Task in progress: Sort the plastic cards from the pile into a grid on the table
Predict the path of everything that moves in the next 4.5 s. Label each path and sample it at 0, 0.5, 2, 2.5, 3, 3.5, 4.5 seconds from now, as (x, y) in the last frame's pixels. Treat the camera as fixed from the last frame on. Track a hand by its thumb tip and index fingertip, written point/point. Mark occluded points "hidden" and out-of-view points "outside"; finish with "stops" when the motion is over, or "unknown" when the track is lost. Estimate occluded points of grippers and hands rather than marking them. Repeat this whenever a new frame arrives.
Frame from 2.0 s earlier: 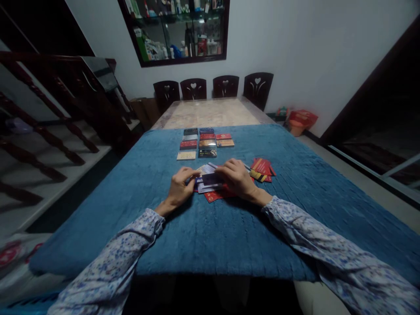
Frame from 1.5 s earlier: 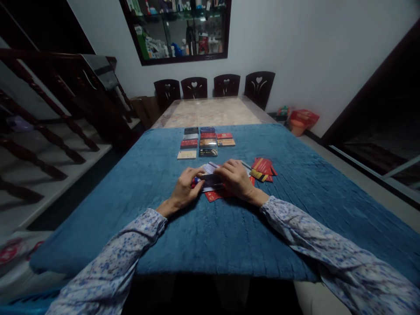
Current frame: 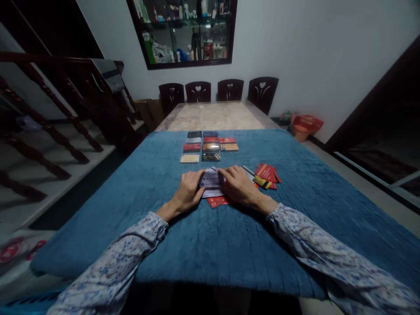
lavender plastic card: (211, 179) (210, 174) (192, 137) stops
left hand: (202, 187)/(206, 171) (200, 183)/(205, 167) (187, 144)/(189, 140) (188, 144)/(189, 142) (188, 146)/(189, 144) (188, 145)/(191, 143) (189, 138)/(190, 138)
right hand: (224, 183)/(216, 170) (223, 178)/(215, 167) (202, 142)/(200, 141) (202, 142)/(199, 141) (201, 143)/(199, 142) (201, 144)/(198, 143) (204, 139)/(202, 139)

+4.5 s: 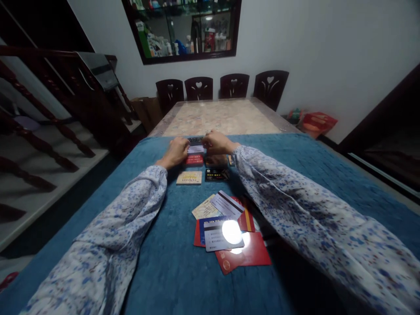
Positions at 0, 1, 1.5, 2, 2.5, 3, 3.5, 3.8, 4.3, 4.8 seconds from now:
red plastic card: (292, 198) (292, 198) (292, 198) (292, 198) (295, 200) (292, 201) (290, 198) (290, 196) (284, 191) (283, 188)
left hand: (188, 146)/(190, 147) (210, 163)/(213, 167) (242, 177)/(245, 180) (283, 206)/(279, 203) (301, 213)/(287, 203) (287, 211)/(276, 208) (283, 207)/(274, 208) (279, 202)/(275, 203) (267, 193)/(272, 194) (266, 190)/(272, 190)
right hand: (207, 148)/(204, 147) (240, 161)/(239, 164) (275, 177)/(274, 181) (298, 193)/(284, 187) (301, 199)/(281, 188) (299, 202)/(283, 197) (300, 204)/(284, 198) (298, 198)/(286, 195) (293, 194)/(284, 192) (293, 193)/(286, 192)

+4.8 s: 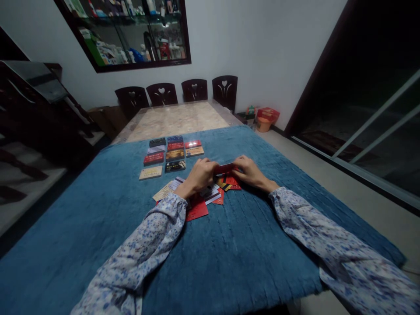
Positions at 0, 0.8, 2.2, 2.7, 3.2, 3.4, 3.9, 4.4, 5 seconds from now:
red plastic card: (224, 168) (217, 164) (206, 174) (207, 172) (206, 172) (207, 170) (205, 166) (198, 162) (186, 155)
left hand: (212, 171)/(217, 171) (208, 167)/(214, 161) (195, 177)/(199, 176) (193, 177)/(200, 171) (194, 178)/(199, 169) (194, 177)/(198, 167) (193, 175)/(197, 162) (187, 172)/(190, 157) (176, 163)/(179, 151)
right hand: (232, 170)/(229, 171) (223, 161)/(220, 160) (217, 168)/(211, 169) (216, 168)/(211, 167) (217, 173)/(209, 166) (215, 173)/(208, 164) (212, 171)/(208, 160) (210, 167)/(203, 156) (197, 161)/(192, 150)

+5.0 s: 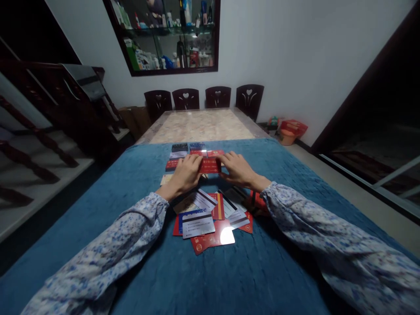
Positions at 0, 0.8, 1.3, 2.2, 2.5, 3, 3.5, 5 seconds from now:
red plastic card: (210, 164) (199, 150) (198, 151) stops
left hand: (199, 172)/(203, 159) (190, 157)/(194, 152) (191, 158)/(194, 153) (192, 159)/(194, 155) (191, 159)/(194, 156) (190, 159)/(195, 156) (191, 158)/(193, 157) (204, 176)/(209, 177)
right hand: (220, 172)/(217, 160) (206, 157)/(206, 151) (206, 157)/(205, 154) (206, 158)/(205, 155) (206, 158)/(205, 156) (207, 158)/(204, 156) (206, 158)/(204, 156) (237, 170)/(237, 175)

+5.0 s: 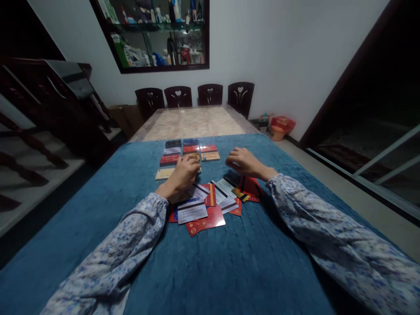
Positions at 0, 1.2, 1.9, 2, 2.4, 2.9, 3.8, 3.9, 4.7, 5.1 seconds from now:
lavender plastic card with magnetic stripe: (200, 191) (200, 191) (200, 191) (200, 191) (211, 187) (213, 185) (211, 183) stops
left hand: (197, 170)/(202, 170) (200, 190)/(201, 189) (197, 194)/(196, 200) (198, 194)/(199, 197) (206, 187)/(213, 186) (215, 191)/(210, 190) (214, 192)/(206, 191) (214, 191)/(206, 191) (210, 188)/(205, 194) (203, 186)/(199, 195)
right hand: (228, 163)/(228, 167) (214, 186)/(206, 185) (211, 191)/(205, 190) (211, 189)/(205, 189) (222, 181)/(210, 180) (224, 183)/(210, 180) (218, 183)/(213, 180) (219, 183)/(213, 180) (219, 182)/(212, 182) (216, 178)/(213, 180)

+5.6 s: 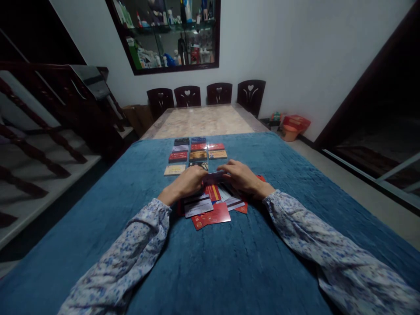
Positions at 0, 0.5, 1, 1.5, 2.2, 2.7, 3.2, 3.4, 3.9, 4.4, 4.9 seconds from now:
lavender plastic card with magnetic stripe: (214, 178) (213, 176) (213, 176) (214, 173) (207, 168) (192, 158) (183, 148) (180, 146) (181, 147) stops
left hand: (198, 179)/(207, 181) (200, 179)/(206, 175) (202, 181)/(208, 173) (203, 182)/(208, 170) (195, 174)/(202, 162) (181, 166)/(188, 155) (174, 154)/(178, 149) (173, 153)/(177, 148) (174, 152)/(177, 149) stops
right hand: (223, 175)/(217, 171) (221, 178)/(216, 171) (224, 180)/(216, 170) (222, 178)/(218, 166) (217, 172)/(211, 160) (202, 163)/(198, 154) (191, 152)/(190, 148) (189, 150)/(188, 147) (188, 151)/(188, 149) stops

